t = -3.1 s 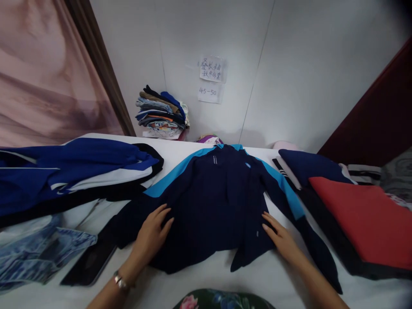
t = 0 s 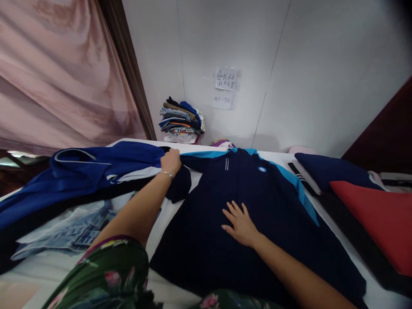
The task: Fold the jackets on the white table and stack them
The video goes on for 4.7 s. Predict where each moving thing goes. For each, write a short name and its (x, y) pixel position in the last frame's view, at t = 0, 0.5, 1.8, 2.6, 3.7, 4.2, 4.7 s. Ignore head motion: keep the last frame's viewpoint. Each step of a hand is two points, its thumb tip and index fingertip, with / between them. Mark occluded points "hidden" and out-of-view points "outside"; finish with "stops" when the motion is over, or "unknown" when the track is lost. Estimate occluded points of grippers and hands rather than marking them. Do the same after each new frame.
left hand: (178, 157)/(179, 156) (205, 175)/(201, 176) (206, 182)/(204, 182) (205, 183)/(204, 184) stops
right hand: (224, 226)/(222, 210) (219, 226)/(219, 209) (323, 239)/(323, 230) (317, 236)/(313, 229) outside/(389, 181) unknown

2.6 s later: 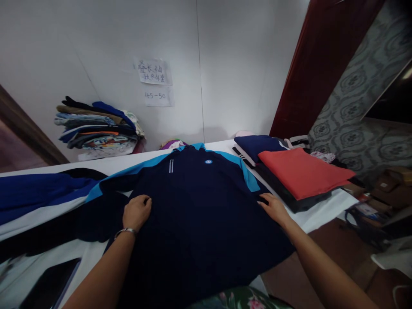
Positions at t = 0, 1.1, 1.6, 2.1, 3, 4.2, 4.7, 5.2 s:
navy jacket with light blue sleeve stripes: (196, 210) (193, 222) (194, 219) (193, 216) (196, 212) (195, 214) (196, 212) (192, 218)
left hand: (150, 199)/(150, 199) (149, 201)/(152, 201) (149, 201)/(152, 201) (150, 201)/(152, 201) (150, 200)/(152, 201) (151, 201)/(152, 200) (153, 202)/(153, 198) (132, 224)/(124, 218)
right hand: (258, 201)/(256, 197) (291, 142)/(281, 145) unknown

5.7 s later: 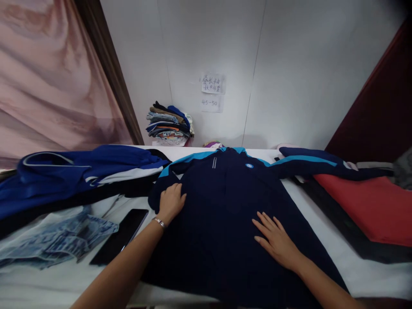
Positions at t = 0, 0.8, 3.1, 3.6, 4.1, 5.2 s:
navy jacket with light blue sleeve stripes: (225, 215) (227, 208) (236, 210) (230, 208) (215, 207) (212, 204)
left hand: (185, 194)/(183, 186) (207, 188)/(203, 181) (237, 154)/(243, 155) (224, 105)/(230, 108) unknown
right hand: (256, 238)/(251, 221) (268, 184)/(267, 180) (314, 242)/(311, 227) (282, 238)/(268, 210) (245, 247)/(232, 228) (251, 172)/(247, 171)

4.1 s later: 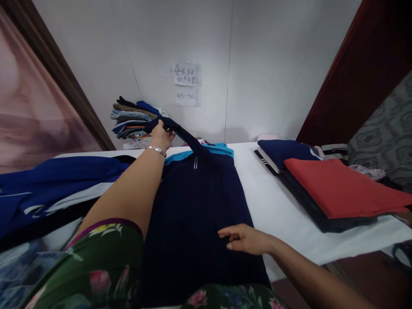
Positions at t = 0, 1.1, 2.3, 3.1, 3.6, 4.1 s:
navy jacket with light blue sleeve stripes: (196, 215) (196, 208) (196, 204) (194, 216) stops
right hand: (228, 248)/(215, 232) (232, 169)/(229, 168) (231, 152)/(233, 146) (218, 178)/(219, 171) (219, 169)/(216, 168) (215, 182)/(217, 175)

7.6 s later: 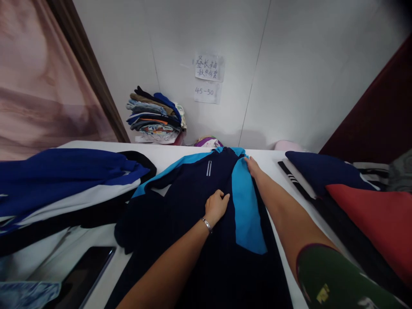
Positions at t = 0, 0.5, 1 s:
navy jacket with light blue sleeve stripes: (209, 221) (209, 229) (206, 233)
left hand: (228, 196)/(225, 200) (230, 197)/(225, 195) (232, 207)/(225, 195)

